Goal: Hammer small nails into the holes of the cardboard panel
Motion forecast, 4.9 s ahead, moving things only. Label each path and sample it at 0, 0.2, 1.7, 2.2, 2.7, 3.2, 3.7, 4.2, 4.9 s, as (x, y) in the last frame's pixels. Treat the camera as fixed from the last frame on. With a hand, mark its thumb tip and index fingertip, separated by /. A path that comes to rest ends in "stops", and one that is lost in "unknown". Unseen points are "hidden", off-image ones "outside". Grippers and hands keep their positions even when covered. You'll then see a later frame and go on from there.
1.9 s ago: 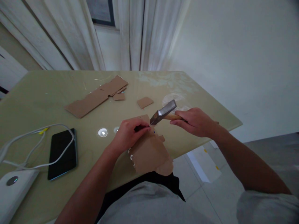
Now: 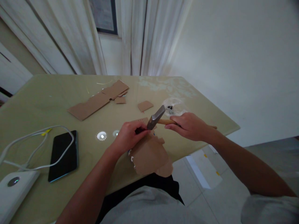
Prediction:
left hand: (148, 131)/(147, 133) (148, 130)/(148, 133) (148, 131)/(147, 133) (147, 131)/(147, 133) (147, 131)/(147, 133) (149, 131)/(147, 133) (149, 132)/(147, 133) (149, 131)/(147, 133) (143, 122)/(143, 137)

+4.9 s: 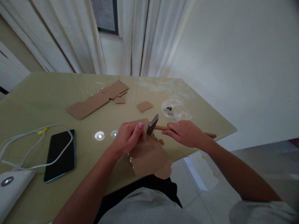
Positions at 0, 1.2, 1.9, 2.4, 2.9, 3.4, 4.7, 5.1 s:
hammer with wooden handle: (169, 128) (175, 93) (173, 97) (160, 96) (158, 103) (157, 107) (159, 110) (159, 110)
perforated cardboard panel: (148, 151) (148, 151) (147, 150) (147, 146) (147, 143) (147, 143) (145, 136) (145, 133)
small blue plastic basket: hidden (128, 144) (129, 143) (130, 141) (131, 138) (131, 138) (133, 132) (133, 130)
left hand: (143, 123)/(143, 138) (120, 108)/(126, 111) (139, 119)/(138, 127) (138, 118)/(138, 127) (139, 117)/(140, 124) (141, 121)/(140, 126) (140, 119)/(138, 126) (137, 114)/(136, 123)
right hand: (162, 131)/(172, 133) (173, 94)/(170, 106) (162, 102)/(164, 112) (156, 102)/(159, 111) (153, 104)/(157, 110) stops

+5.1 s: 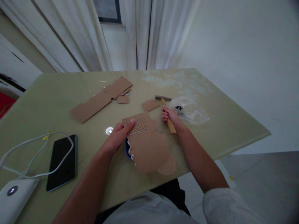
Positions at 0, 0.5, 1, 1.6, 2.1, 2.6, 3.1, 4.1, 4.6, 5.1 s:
hammer with wooden handle: (166, 111) (163, 111) (159, 116) (158, 116) (157, 103) stops
perforated cardboard panel: (147, 143) (147, 142) (148, 142) (146, 139) (159, 136) (163, 128) (161, 132) (156, 105) (147, 122) (152, 135)
small blue plastic basket: (128, 148) (126, 152) (141, 146) stops
left hand: (137, 120)/(138, 128) (135, 118)/(136, 127) (136, 120)/(137, 127) (131, 117)/(132, 120) (124, 114)/(133, 111) (139, 125)/(133, 123) (139, 123)/(137, 122) (135, 119)/(131, 116) (142, 125)/(139, 128) (142, 130)/(137, 132)
right hand: (160, 103)/(164, 109) (157, 106)/(163, 113) (157, 118)/(161, 118) (157, 112)/(158, 114) (157, 113)/(157, 117) (158, 109)/(154, 116) (156, 113)/(151, 112) (159, 111)/(155, 120) (156, 117)/(147, 112) (165, 111)/(152, 116)

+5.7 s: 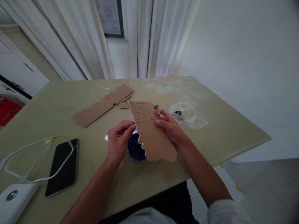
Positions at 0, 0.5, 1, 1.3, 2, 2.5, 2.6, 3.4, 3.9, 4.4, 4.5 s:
perforated cardboard panel: (152, 133) (157, 137) (156, 138) (155, 138) (154, 134) (153, 137) (153, 136) (153, 135) (157, 136) (158, 140) (158, 141)
left hand: (138, 124)/(136, 124) (141, 130)/(143, 129) (139, 131)/(143, 131) (138, 131)/(141, 133) (138, 127)/(139, 125) (139, 132)/(142, 133) (135, 133)/(139, 135) (113, 128)/(113, 128) (139, 129)/(141, 126) (140, 132)/(141, 133) (140, 133)/(142, 135)
right hand: (156, 121)/(158, 115) (154, 124)/(153, 117) (153, 125)/(152, 118) (151, 126)/(151, 118) (151, 123)/(156, 114) (150, 128)/(154, 116) (149, 128)/(154, 117) (151, 121)/(154, 114) (155, 121)/(155, 114) (155, 125)/(153, 116) (155, 126)/(154, 117)

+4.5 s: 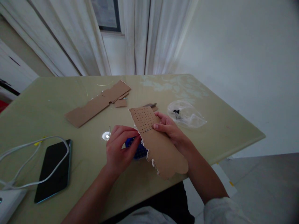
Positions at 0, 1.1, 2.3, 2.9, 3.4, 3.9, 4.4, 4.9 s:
perforated cardboard panel: (156, 141) (152, 136) (152, 133) (153, 135) (155, 141) (154, 144) (153, 137) (152, 139)
small metal nail: hidden (142, 128) (111, 126) (111, 128) (111, 131) stops
small metal nail: hidden hidden hidden hidden hidden hidden (144, 129) (131, 127)
left hand: (138, 133)/(139, 136) (137, 130)/(140, 130) (113, 126)/(111, 125) (119, 121)/(119, 119) (138, 133)/(140, 135) (138, 136)/(141, 139) (140, 133)/(143, 129) (140, 135)/(145, 136)
right hand: (153, 126)/(152, 117) (148, 127)/(153, 115) (153, 120)/(156, 112) (153, 121)/(155, 112) (154, 125)/(153, 115) (151, 129)/(151, 119) (151, 127)/(154, 115) (148, 132)/(152, 118)

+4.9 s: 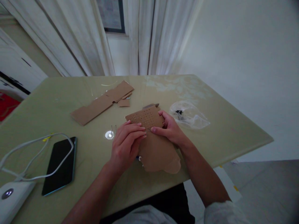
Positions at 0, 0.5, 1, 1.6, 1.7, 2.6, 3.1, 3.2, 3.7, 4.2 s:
perforated cardboard panel: (153, 139) (154, 139) (152, 134) (155, 134) (155, 134) (156, 146) (153, 141) (155, 140) (152, 138) (151, 135)
small metal nail: (133, 126) (124, 125) (116, 123) hidden hidden (111, 130) (111, 130) (111, 130) hidden hidden
small metal nail: hidden hidden hidden hidden hidden hidden hidden hidden (146, 131) (127, 124)
left hand: (142, 134)/(146, 135) (139, 139)/(142, 141) (116, 121)/(116, 122) (109, 125)/(108, 123) (108, 126)/(108, 124) (140, 136)/(144, 139) (140, 134)/(143, 134) (135, 130)/(135, 118) (142, 132)/(146, 133) (121, 125)/(122, 124)
right hand: (150, 131)/(154, 118) (149, 133)/(154, 119) (153, 122)/(157, 113) (156, 120)/(158, 112) (156, 120)/(158, 112) (157, 132)/(155, 118) (155, 131)/(154, 118) (157, 127)/(157, 115) (151, 133)/(155, 118) (154, 125)/(159, 114)

